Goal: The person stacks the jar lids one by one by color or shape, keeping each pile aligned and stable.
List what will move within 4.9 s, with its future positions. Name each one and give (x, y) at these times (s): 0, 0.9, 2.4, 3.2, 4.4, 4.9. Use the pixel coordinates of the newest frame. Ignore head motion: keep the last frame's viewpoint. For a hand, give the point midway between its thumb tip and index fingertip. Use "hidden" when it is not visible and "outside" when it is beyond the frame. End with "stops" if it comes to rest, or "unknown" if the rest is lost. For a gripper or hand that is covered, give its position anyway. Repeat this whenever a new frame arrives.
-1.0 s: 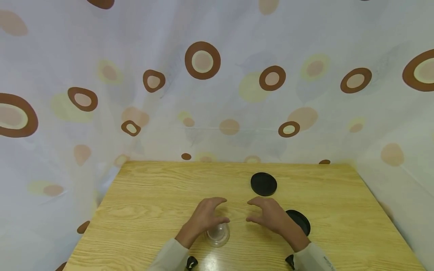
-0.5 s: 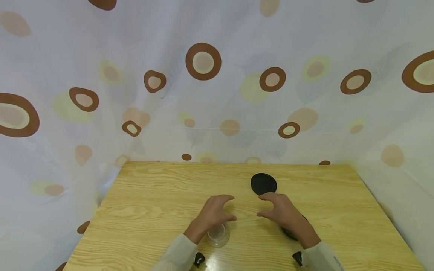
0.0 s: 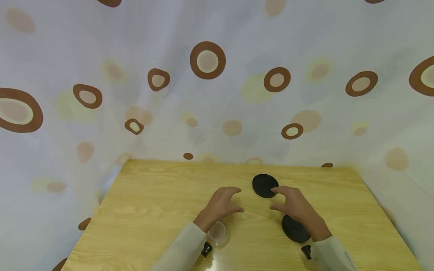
left hand: (246, 198) (254, 189) (260, 188) (261, 187) (261, 190) (257, 190)
right hand: (273, 196) (283, 188) (279, 184) (276, 185) (278, 189) (275, 190)

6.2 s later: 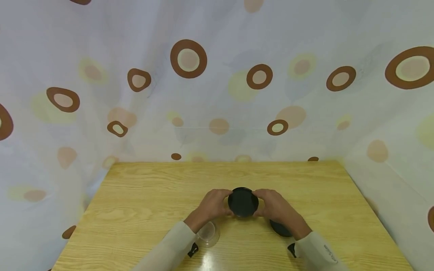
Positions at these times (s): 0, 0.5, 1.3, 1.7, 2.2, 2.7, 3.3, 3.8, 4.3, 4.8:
black jar lid: (243, 202) (240, 209) (238, 221) (238, 224) (239, 226) stops
left hand: (238, 201) (235, 207) (234, 220) (233, 222) (234, 226) (233, 230) (239, 224) (251, 222) (258, 219) (261, 217)
right hand: (256, 201) (253, 209) (252, 219) (251, 222) (252, 226) (252, 228) (258, 223) (263, 219) (271, 216) (278, 214)

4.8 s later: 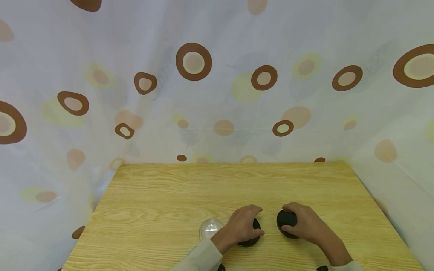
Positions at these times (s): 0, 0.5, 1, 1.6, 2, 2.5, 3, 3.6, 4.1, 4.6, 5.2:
black jar lid: (290, 224) (290, 224) (290, 224) (290, 224) (290, 224) (291, 224) (291, 224) (290, 224) (289, 224) (284, 223) (276, 223)
left hand: (266, 218) (271, 218) (277, 217) (281, 218) (283, 220) (284, 220) (284, 221) (284, 221) (284, 220) (279, 221) (271, 222)
right hand: (284, 215) (293, 212) (299, 212) (307, 214) (306, 217) (305, 219) (301, 222) (300, 221) (300, 222) (297, 222) (287, 223)

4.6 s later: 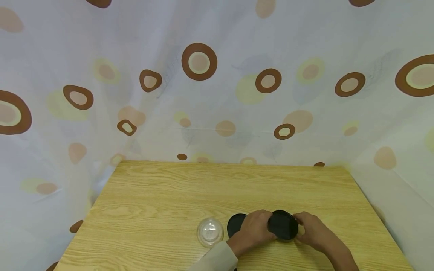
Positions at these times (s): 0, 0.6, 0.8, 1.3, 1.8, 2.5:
black jar lid: (283, 225) (275, 224) (271, 223) (263, 225) (252, 224) (244, 226)
left hand: (277, 223) (269, 223) (266, 223) (258, 222) (248, 220) (241, 223)
right hand: (295, 225) (285, 225) (282, 224) (273, 226) (264, 225) (258, 226)

